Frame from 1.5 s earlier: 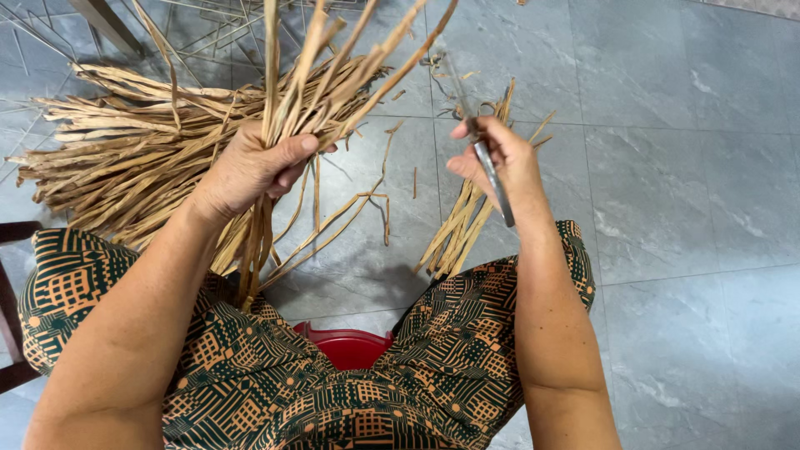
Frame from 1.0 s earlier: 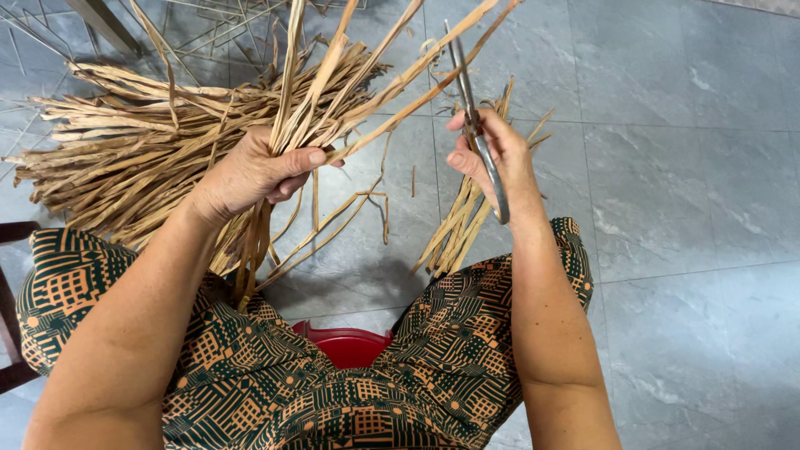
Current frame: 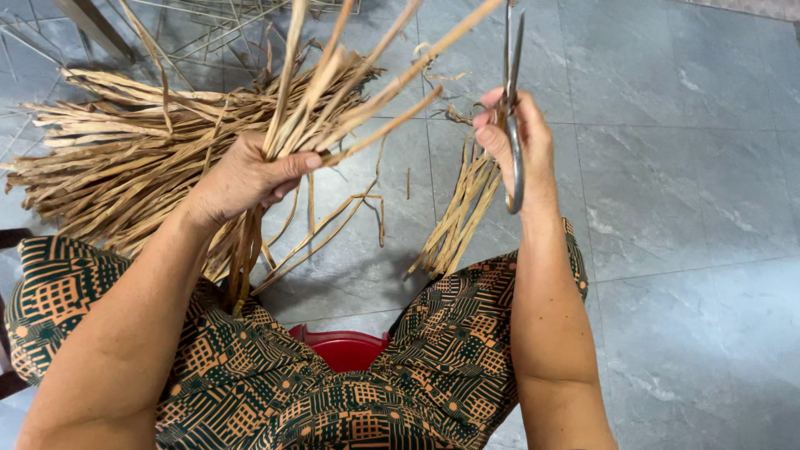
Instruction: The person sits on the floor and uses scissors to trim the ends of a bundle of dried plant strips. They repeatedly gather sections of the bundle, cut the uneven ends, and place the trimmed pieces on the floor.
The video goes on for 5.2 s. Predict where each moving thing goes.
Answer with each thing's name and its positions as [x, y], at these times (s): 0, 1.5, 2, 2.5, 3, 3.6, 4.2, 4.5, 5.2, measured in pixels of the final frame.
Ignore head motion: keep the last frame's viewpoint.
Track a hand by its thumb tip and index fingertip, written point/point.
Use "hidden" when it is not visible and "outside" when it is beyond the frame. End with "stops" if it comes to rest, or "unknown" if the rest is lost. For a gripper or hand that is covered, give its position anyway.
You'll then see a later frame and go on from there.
large metal scissors: [510, 105] [538, 87] [543, 67] [545, 71] [561, 68] [577, 79] [636, 104] [636, 108] [623, 94]
bundle of dried plant strips: [278, 150] [299, 170] [308, 184] [303, 176] [307, 182] [273, 138] [357, 149] [411, 197] [428, 201]
left hand: [316, 162]/[310, 172] [334, 187]/[336, 191] [341, 209]/[329, 221] [335, 195]/[318, 207] [343, 201]/[323, 213] [321, 143]/[306, 159] [397, 144]/[391, 146] [476, 150]/[462, 98] [374, 199]/[341, 109]
right hand: [472, 125]/[483, 104] [501, 108]/[505, 100] [513, 86]/[517, 80] [512, 93]/[516, 74] [525, 85]/[532, 74] [551, 80]/[548, 76] [626, 101]/[609, 88] [625, 107]/[610, 96] [618, 91]/[598, 82]

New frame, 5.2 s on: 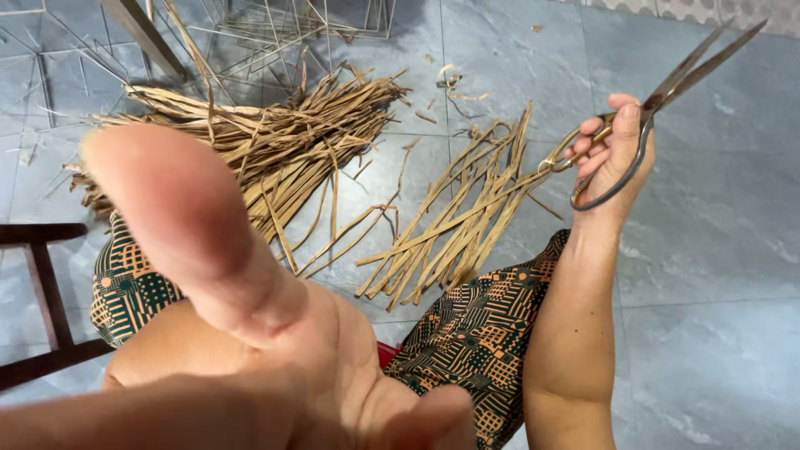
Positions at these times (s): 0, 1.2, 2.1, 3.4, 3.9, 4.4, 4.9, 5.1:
large metal scissors: [645, 112] [634, 116] [599, 150] [583, 97] [581, 87] [568, 127] [569, 133] [568, 138]
bundle of dried plant strips: hidden hidden hidden hidden [303, 182] [291, 163] [291, 137] [307, 118]
left hand: [377, 215]/[343, 133] [283, 182]/[236, 103] [237, 85]/[172, 26] [298, 208]/[293, 192] [298, 194]/[299, 189] [301, 175]/[292, 155] [308, 127]/[302, 123] [326, 93]/[322, 88]
right hand: [638, 110]/[619, 101] [627, 122]/[610, 119] [623, 136]/[601, 136] [571, 113]/[562, 116] [567, 97]/[557, 99] [578, 107]/[557, 101] [583, 114]/[565, 105] [580, 116]/[560, 121]

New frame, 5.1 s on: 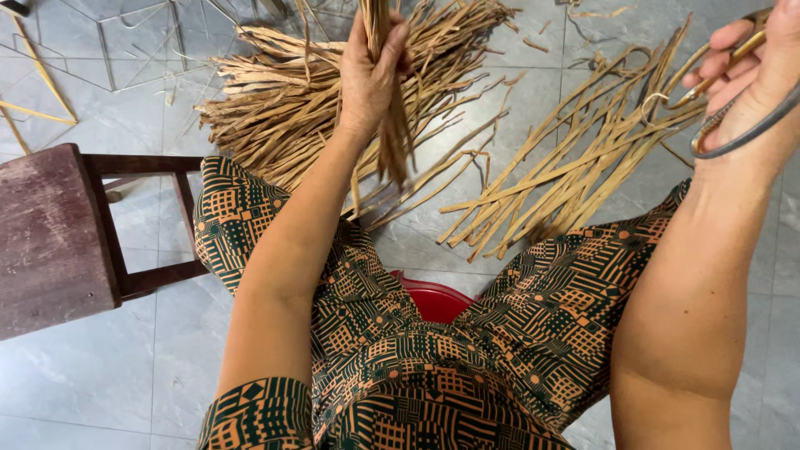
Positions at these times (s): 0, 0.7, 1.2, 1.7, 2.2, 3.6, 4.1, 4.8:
large metal scissors: [756, 69] [796, 6] [691, 40] [567, 89] [578, 80] [581, 86] [586, 87] [591, 89]
bundle of dried plant strips: [382, 63] [421, 70] [390, 42] [402, 64] [422, 78] [417, 71] [420, 79] [421, 82]
left hand: [403, 28]/[400, 23] [446, 62]/[448, 48] [412, 14]/[431, 15] [436, 60]/[443, 55] [451, 82]/[466, 79] [442, 77]/[433, 107] [445, 85]/[425, 123] [444, 91]/[423, 126]
right hand: [789, 32]/[747, 41] [767, 9]/[745, 7] [647, 43]/[652, 33] [530, 126]/[550, 80] [534, 115]/[557, 81] [535, 122]/[570, 71] [542, 125]/[580, 79] [551, 131]/[582, 81]

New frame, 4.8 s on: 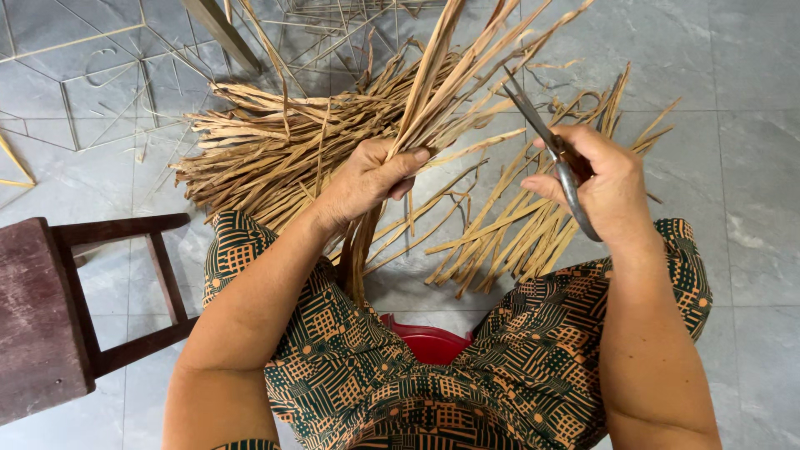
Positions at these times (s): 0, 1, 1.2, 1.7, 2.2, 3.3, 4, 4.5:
large metal scissors: [554, 148] [541, 153] [540, 153] [549, 146] [546, 150] [574, 132] [546, 147] [557, 143]
bundle of dried plant strips: [400, 148] [399, 149] [397, 147] [400, 153] [394, 148] [399, 169] [363, 157] [356, 155]
left hand: [422, 155]/[405, 186] [422, 156]/[409, 186] [420, 156]/[407, 186] [428, 171]/[447, 150] [413, 144]/[407, 181] [415, 182]/[426, 182] [380, 169]/[395, 165] [375, 164]/[388, 166]
right hand: [523, 185]/[545, 141] [512, 189]/[535, 144] [513, 190]/[536, 145] [516, 185]/[534, 141] [516, 185]/[533, 145] [535, 174]/[559, 132] [516, 185]/[537, 146] [523, 186]/[541, 142]

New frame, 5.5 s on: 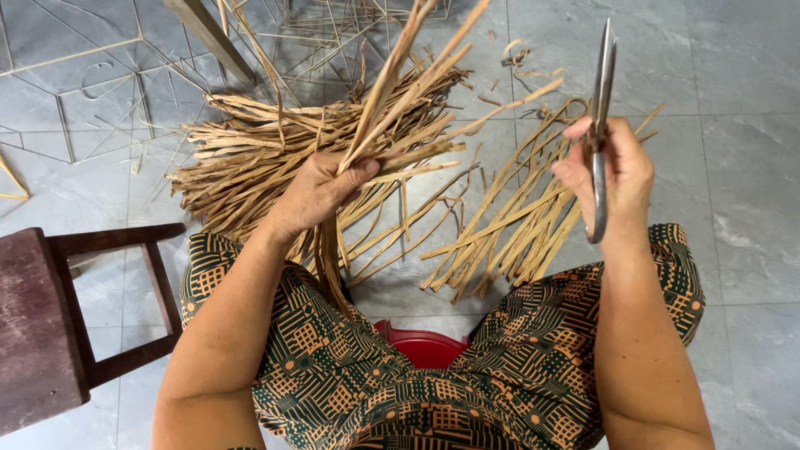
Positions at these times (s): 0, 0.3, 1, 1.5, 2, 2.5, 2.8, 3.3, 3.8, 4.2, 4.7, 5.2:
large metal scissors: [596, 132] [568, 138] [583, 132] [577, 132] [559, 147] [549, 146] [577, 155] [603, 125] [597, 118] [490, 134] [499, 164] [600, 142]
bundle of dried plant strips: [350, 162] [374, 174] [394, 168] [388, 166] [396, 167] [405, 172] [402, 166] [418, 174] [395, 154] [389, 141] [476, 185] [467, 171]
left hand: [371, 170]/[385, 171] [395, 184]/[403, 184] [400, 172]/[410, 170] [399, 171]/[397, 171] [408, 176]/[410, 156] [418, 183]/[417, 162] [409, 174]/[411, 154] [424, 185]/[429, 163] [419, 182]/[411, 145] [396, 86]/[405, 109] [443, 114]/[428, 85] [480, 199]/[477, 171]
right hand: [546, 162]/[570, 138] [524, 168]/[545, 131] [540, 161]/[562, 132] [536, 163]/[557, 134] [520, 175]/[546, 133] [511, 179]/[540, 141] [529, 167]/[558, 137] [553, 152]/[582, 122] [553, 137]/[576, 119] [478, 167]/[481, 115] [464, 173]/[475, 139] [617, 123]/[621, 105]

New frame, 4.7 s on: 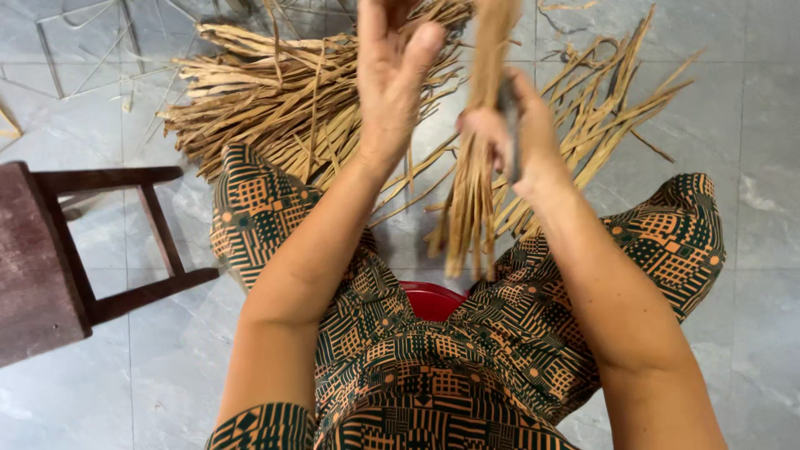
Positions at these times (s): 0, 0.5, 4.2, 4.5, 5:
large metal scissors: [508, 106] [625, 80] hidden [709, 91] [704, 80]
bundle of dried plant strips: [480, 131] [467, 117] [552, 128] stops
bundle of dried plant strips: hidden hidden [387, 151] [391, 148] [390, 124]
left hand: [443, 41]/[427, 6] [484, 148]/[482, 116] [399, 196]/[386, 154] [379, 188]/[382, 152] [395, 145]/[358, 99]
right hand: [466, 117]/[481, 77] [648, 57]/[656, 33] unknown

